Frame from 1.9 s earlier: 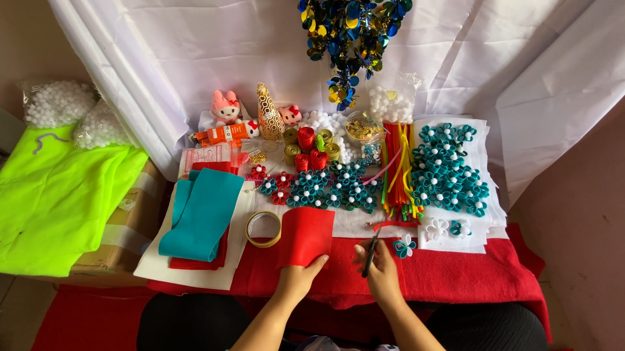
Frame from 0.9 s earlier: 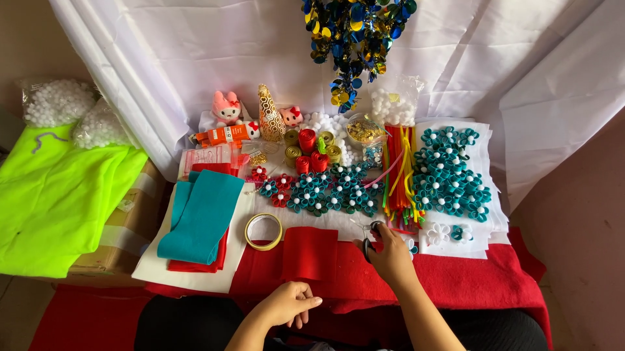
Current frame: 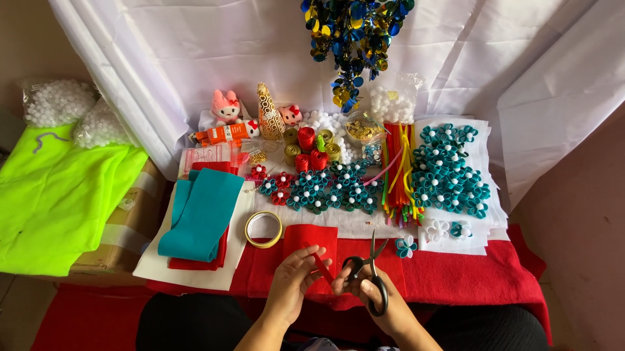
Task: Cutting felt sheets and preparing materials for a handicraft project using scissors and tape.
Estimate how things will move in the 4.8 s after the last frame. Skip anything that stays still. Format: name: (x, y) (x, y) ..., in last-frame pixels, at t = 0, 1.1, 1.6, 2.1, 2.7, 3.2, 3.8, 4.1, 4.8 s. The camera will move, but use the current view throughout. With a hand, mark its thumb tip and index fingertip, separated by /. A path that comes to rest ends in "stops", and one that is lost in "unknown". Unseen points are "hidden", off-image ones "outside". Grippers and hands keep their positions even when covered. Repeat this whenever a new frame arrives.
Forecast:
black-handled scissors: (370, 272) (370, 271) (372, 274) (361, 285) (360, 284) (356, 287) (361, 286) (363, 287) (376, 289)
thin red felt strip: (323, 269) (332, 280) (336, 282) (333, 281) (332, 281) (333, 282) (340, 283) (340, 281) (329, 259)
left hand: (311, 259)/(317, 248) (337, 291)/(333, 281) (330, 284)/(334, 279) (326, 278)/(329, 274) (322, 274)/(324, 272) (324, 276)/(327, 269) (330, 288)/(333, 282) (328, 286)/(330, 281) (316, 273)/(306, 250)
right hand: (362, 282)/(342, 279) (362, 276)/(342, 273) (352, 287)/(345, 272) (342, 295)/(346, 282) (344, 298)/(347, 284) (343, 301)/(345, 280) (354, 298)/(354, 278) (352, 296)/(354, 279) (355, 306)/(356, 279)

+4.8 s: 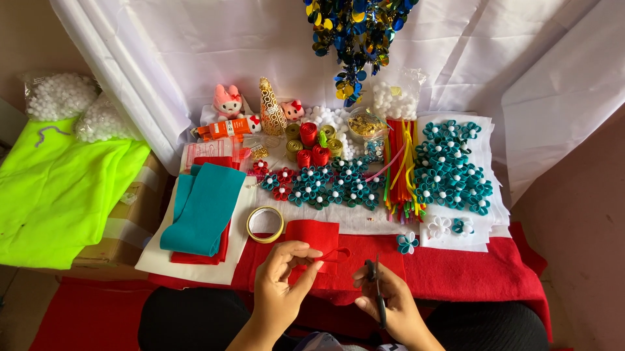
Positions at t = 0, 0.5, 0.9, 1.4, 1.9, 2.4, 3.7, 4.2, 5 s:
black-handled scissors: (378, 286) (362, 305) (362, 296) (365, 296) (363, 295) (369, 290) (381, 273) (384, 272) (374, 265)
folded red felt piece: (311, 240) (311, 240) (311, 240) (311, 240) (311, 240) (311, 240) (311, 247) (300, 250) (267, 251)
thin red felt strip: (332, 255) (333, 257) (341, 264) (342, 264) (342, 263) (340, 255) (354, 255) stops
left hand: (319, 270)/(308, 246) (317, 266)/(315, 259) (324, 273)/(322, 266) (324, 271)/(319, 259) (322, 269)/(316, 257) (323, 261)/(320, 251) (307, 282)/(309, 254) (277, 262)/(281, 248) (251, 264)/(245, 249)
right hand: (357, 303)/(358, 276) (366, 325)/(342, 322) (371, 315)/(341, 319) (378, 313)/(347, 325) (374, 313)/(353, 331) (373, 302)/(358, 320) (376, 271)/(360, 281) (377, 267)/(359, 272) (363, 279)/(374, 266)

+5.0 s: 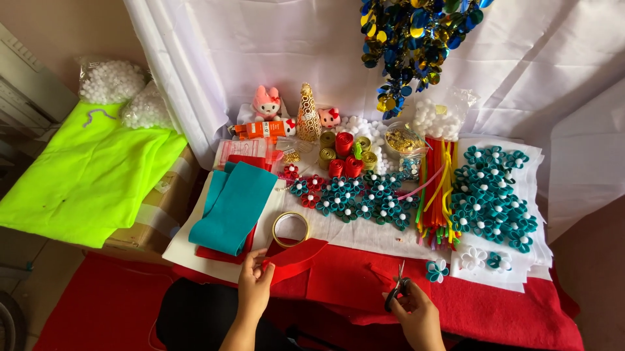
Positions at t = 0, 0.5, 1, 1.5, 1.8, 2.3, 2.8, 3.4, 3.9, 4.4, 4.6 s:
black-handled scissors: (398, 286) (391, 281) (395, 289) (396, 312) (401, 332) (400, 341) (400, 338) (399, 319) (393, 289) (396, 269) (396, 269)
folded red felt piece: (294, 259) (288, 267) (293, 282) stops
small white glue bottle: hidden hidden hidden hidden hidden hidden (259, 153) (312, 209) (354, 272) (370, 292) (374, 291)
white conical glue cap: hidden hidden hidden hidden hidden hidden (250, 143) (302, 191) (351, 249) (383, 278) (385, 276)
orange glue package: (265, 130) (265, 130) (265, 130) (265, 130) (265, 130) (265, 130) (245, 185) (282, 146) stops
left hand: (272, 268)/(267, 252) (281, 282)/(272, 254) (289, 277)/(278, 243) (264, 179)/(263, 163) (274, 164)/(266, 138) (271, 166)/(263, 159) (255, 167)/(265, 150) (309, 231)/(312, 211) (356, 296)/(354, 278) (371, 300)/(385, 281) (377, 296)/(389, 287)
right hand: (386, 300)/(398, 287) (390, 300)/(403, 282) (393, 304)/(403, 282) (397, 331)/(405, 307) (398, 347)/(410, 327) outside/(407, 335) outside/(409, 335) (401, 336)/(406, 314) (403, 297)/(404, 293) (380, 283)/(378, 285) (382, 282)/(378, 277)

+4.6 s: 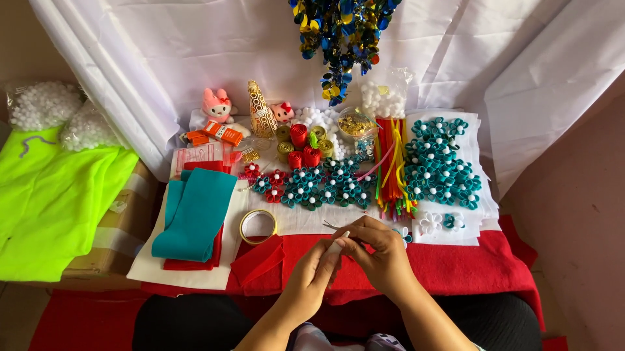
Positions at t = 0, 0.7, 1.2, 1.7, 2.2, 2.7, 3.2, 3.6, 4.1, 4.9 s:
folded red felt piece: (258, 260) (258, 260) (258, 260) (258, 260) (258, 260) (258, 260) (258, 260) (258, 260) (258, 260) (271, 249)
small white glue bottle: (333, 252) (334, 255) (337, 266) (336, 269) (338, 267) (339, 272) (342, 273) (341, 262) (401, 220) (402, 215)
white conical glue cap: (343, 237) (383, 220) (383, 252) (379, 262) (361, 258) (357, 264) (356, 266) (349, 258) (410, 214) (413, 210)
left hand: (336, 256)/(349, 247) (335, 261)/(348, 248) (347, 276)/(354, 260) (347, 278)/(348, 258) (346, 276)/(346, 261) (349, 279)/(348, 266) (352, 282)/(355, 266) (342, 274)/(348, 262) (309, 261)/(309, 242) (272, 262)/(265, 240)
right hand: (339, 242)/(335, 238) (396, 214)/(376, 212) (394, 248)/(373, 245) (382, 263)/(367, 252) (356, 267)/(353, 257) (349, 273)/(344, 267) (349, 276)/(345, 270) (345, 268)/(342, 265) (406, 218)/(411, 219) (405, 219)/(411, 210)

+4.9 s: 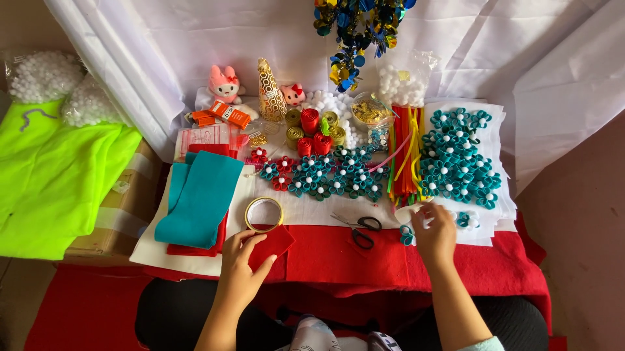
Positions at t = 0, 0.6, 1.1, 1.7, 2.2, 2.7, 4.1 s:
black-handled scissors: (358, 228) (361, 227) (365, 230) (361, 245) (364, 247) (371, 250) (374, 286)
folded red felt piece: (271, 246) (267, 244) (276, 247) (271, 240) (263, 229) (253, 231) (253, 231)
yellow tape roll: (264, 214) (264, 214) (264, 214) (265, 219) (242, 195) (264, 196) (345, 259)
left hand: (273, 259)/(265, 236) (253, 263)/(255, 238) (278, 248)/(267, 223) (266, 245)/(262, 232) (264, 224)/(250, 208) (268, 224)/(260, 216) (339, 284)/(334, 264)
right hand: (412, 215)/(418, 206) (366, 239)/(373, 225) (368, 244)/(373, 227) (364, 261)/(369, 244) (366, 262)/(372, 245) (362, 262)/(368, 247) (350, 300)/(362, 281)

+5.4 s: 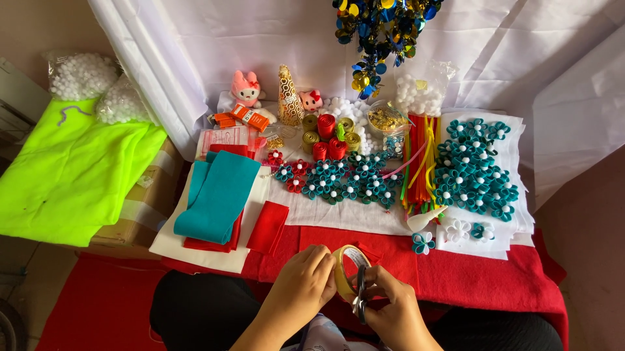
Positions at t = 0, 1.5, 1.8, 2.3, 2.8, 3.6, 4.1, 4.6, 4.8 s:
black-handled scissors: (360, 294) (378, 271) (384, 267) (393, 264) (403, 270) (404, 277) (408, 310) (406, 331) (405, 330)
yellow tape roll: (352, 272) (349, 284) (349, 277) (346, 297) (355, 319) (354, 325) (335, 326) (334, 334) (333, 335)
left hand: (335, 276)/(334, 263) (338, 270)/(342, 256) (363, 312)/(335, 228) (355, 331)/(351, 271) outside/(374, 301) outside/(369, 282) outside/(357, 291) outside/(365, 301) outside/(366, 292)
right hand: (359, 309)/(359, 286) (356, 286)/(366, 265) (358, 280)/(368, 264) (370, 278)/(382, 256) (375, 277)/(391, 264) (378, 283)/(394, 270) (390, 346)/(401, 321) outside/(421, 349) outside/(418, 348)

